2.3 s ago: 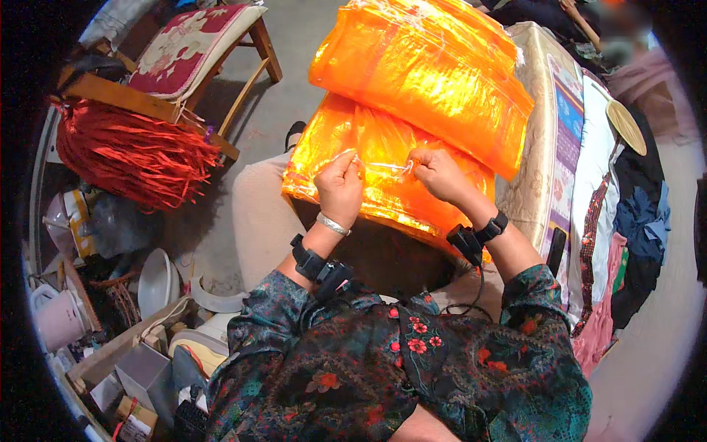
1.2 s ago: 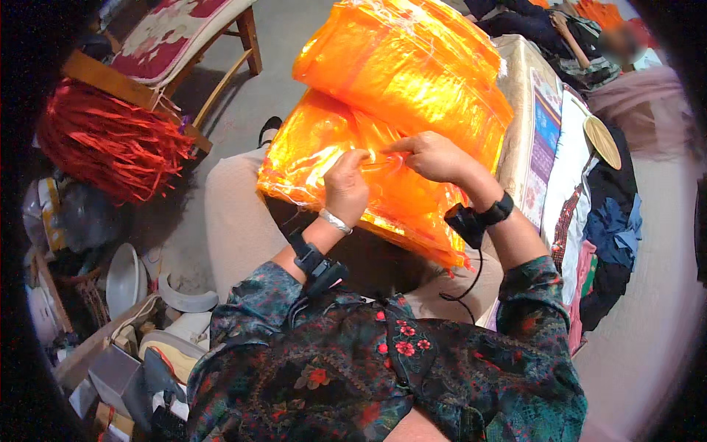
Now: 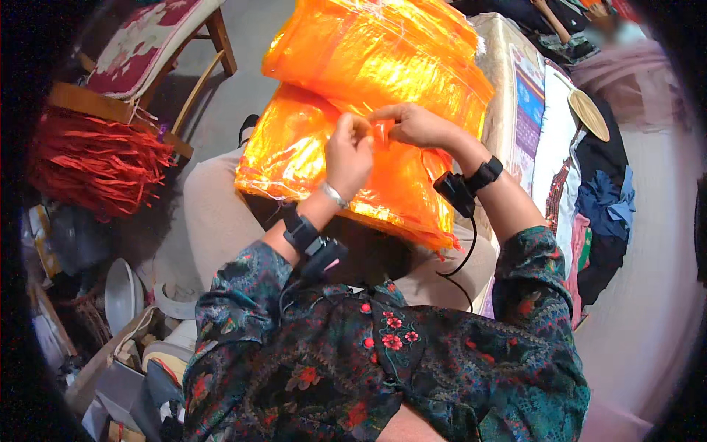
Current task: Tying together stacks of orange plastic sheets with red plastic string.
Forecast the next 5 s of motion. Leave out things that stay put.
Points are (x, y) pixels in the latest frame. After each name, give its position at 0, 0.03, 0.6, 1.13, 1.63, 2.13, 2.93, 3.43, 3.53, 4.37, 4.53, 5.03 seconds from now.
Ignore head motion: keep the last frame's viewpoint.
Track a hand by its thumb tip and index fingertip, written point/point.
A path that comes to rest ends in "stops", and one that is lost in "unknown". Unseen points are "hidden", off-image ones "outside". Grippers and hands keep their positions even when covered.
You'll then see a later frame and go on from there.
orange mesh plastic bag: (359, 164) (359, 163) (363, 158) (363, 161) (357, 161) (364, 157) (348, 148) (351, 158) (358, 159) stops
red plastic string: (383, 130) (384, 130) (402, 118) (391, 123) (379, 152) (352, 199) (455, 195) (406, 154) (408, 176) (356, 260) (364, 259) (373, 265)
long metal needle: hidden hidden (384, 125) (373, 170) (362, 218) (351, 266) hidden hidden hidden (377, 250) (421, 210) (458, 204)
left hand: (367, 141)/(369, 136) (367, 145)/(370, 138) (361, 143)/(361, 144) (369, 128)/(374, 128) (373, 141)/(369, 139) (352, 136)/(352, 137) (399, 158)/(395, 156) (398, 168)/(393, 186) (400, 187)/(394, 198) (382, 194)/(385, 212) (388, 212)/(385, 229) (388, 224)/(394, 236)
right hand: (394, 131)/(371, 122) (398, 133)/(374, 126) (414, 121)/(404, 117) (405, 128)/(393, 127) (384, 155)/(378, 166) (365, 281)/(366, 288) (532, 212)/(522, 210) (485, 197)/(479, 196) (432, 193)/(421, 199) (378, 269)/(370, 269) (411, 224)/(402, 220) (433, 213)/(428, 206)

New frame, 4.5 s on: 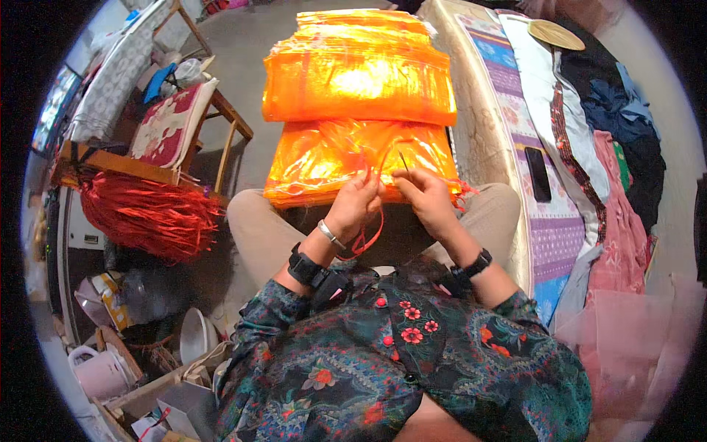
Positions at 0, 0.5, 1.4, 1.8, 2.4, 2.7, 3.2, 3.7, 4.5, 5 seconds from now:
red plastic string: (373, 221) (380, 222) (379, 226) (378, 232) (371, 233) (373, 200) (367, 232) (374, 238) stops
long metal needle: (404, 164) (422, 141) (392, 153) (387, 164) (373, 186) (381, 172) hidden hidden (371, 181) (376, 181)
left hand: (377, 174)/(381, 190) (383, 185)/(395, 196) (391, 196)/(400, 177) (358, 178)/(374, 186) (370, 223)/(366, 224) (376, 209)/(366, 203) (365, 198)/(362, 194) (380, 199)/(375, 199) (351, 202)/(344, 213) (372, 215)/(370, 210)
right hand: (400, 178)/(395, 179) (404, 156)/(399, 154) (378, 176)/(381, 170) (375, 176)/(375, 175) (367, 205)/(373, 207) (372, 187)/(376, 195) (371, 188)/(371, 194) (388, 198)/(387, 202) (372, 203)/(378, 198) (369, 203)/(372, 196)

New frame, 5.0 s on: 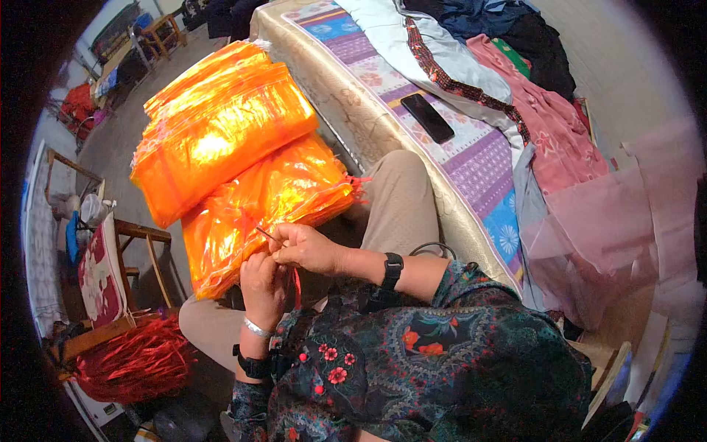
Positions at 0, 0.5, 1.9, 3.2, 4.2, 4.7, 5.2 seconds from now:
red plastic string: (295, 282) (298, 273) (306, 242) (181, 304) (253, 226) (270, 230) hidden
long metal needle: (267, 234) (288, 224) hidden hidden hidden hidden hidden
left hand: (283, 267)/(278, 263) (287, 275)/(282, 285) (240, 203)/(244, 208) (154, 335)/(157, 332) (184, 270)/(183, 272) (215, 281)/(215, 284) (162, 329)/(162, 328)
right hand: (273, 258)/(273, 250) (288, 256)/(290, 243) (238, 209)/(248, 191) (246, 157)/(244, 157) (348, 149)/(346, 144) (355, 176)/(352, 175) (325, 186)/(321, 186)

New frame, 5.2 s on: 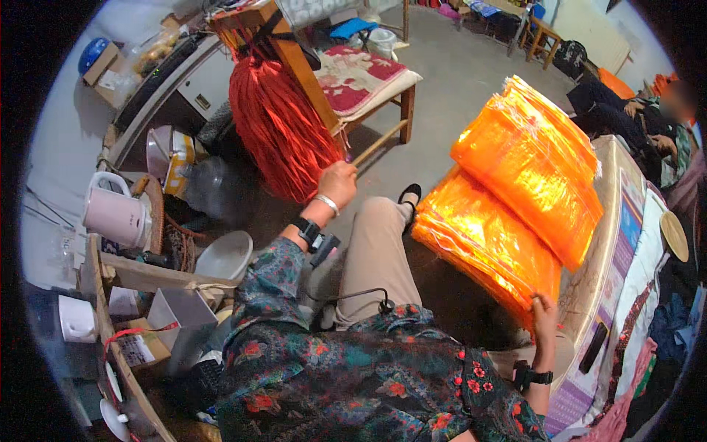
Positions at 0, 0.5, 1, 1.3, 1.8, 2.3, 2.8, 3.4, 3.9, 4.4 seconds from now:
red plastic string: hidden (298, 120) (380, 224) (387, 242) (427, 309) (417, 258) (413, 253) (401, 249) (456, 293) (468, 342)
long metal needle: hidden hidden (474, 263) (462, 286) (441, 322) (501, 282) (499, 281) (483, 285) (502, 262) (588, 325)
left hand: (356, 174)/(355, 174) (312, 132)/(308, 130) (454, 271)/(441, 281) (468, 279)/(468, 292) (482, 234)/(484, 245) (503, 275)/(506, 281) (503, 277)/(504, 282) (480, 271)/(476, 278) (462, 242)/(462, 247) (456, 301)/(451, 303)
right hand: (536, 300)/(533, 296) (509, 309)/(505, 308) (471, 279)/(463, 279) (466, 285)/(460, 292) (445, 324)/(438, 324) (499, 293)/(493, 287) (493, 293)/(489, 285) (492, 304)/(487, 292) (491, 271)/(475, 275) (587, 335)/(586, 329)

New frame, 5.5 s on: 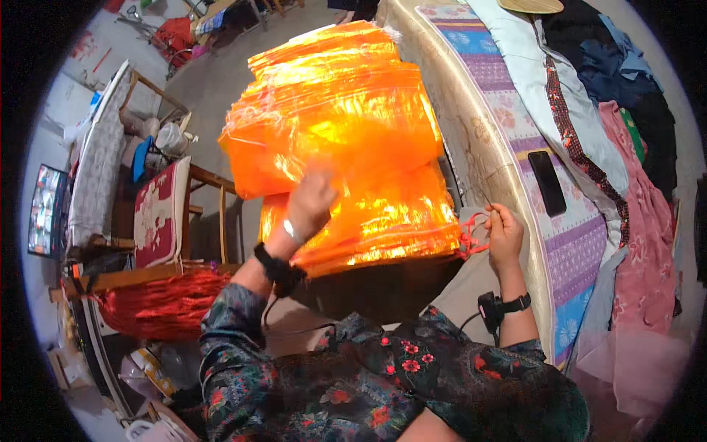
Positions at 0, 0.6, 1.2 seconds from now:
orange mesh plastic bag: (337, 149) (338, 215) (350, 215)
red plastic string: (473, 234) (442, 264) hidden
long metal needle: (485, 200) (429, 193) hidden
left hand: (330, 198)/(331, 194) (378, 223)/(370, 217) (289, 265)/(289, 262)
right hand: (493, 214)/(488, 209) (439, 212)/(448, 198) (451, 226)/(447, 216)

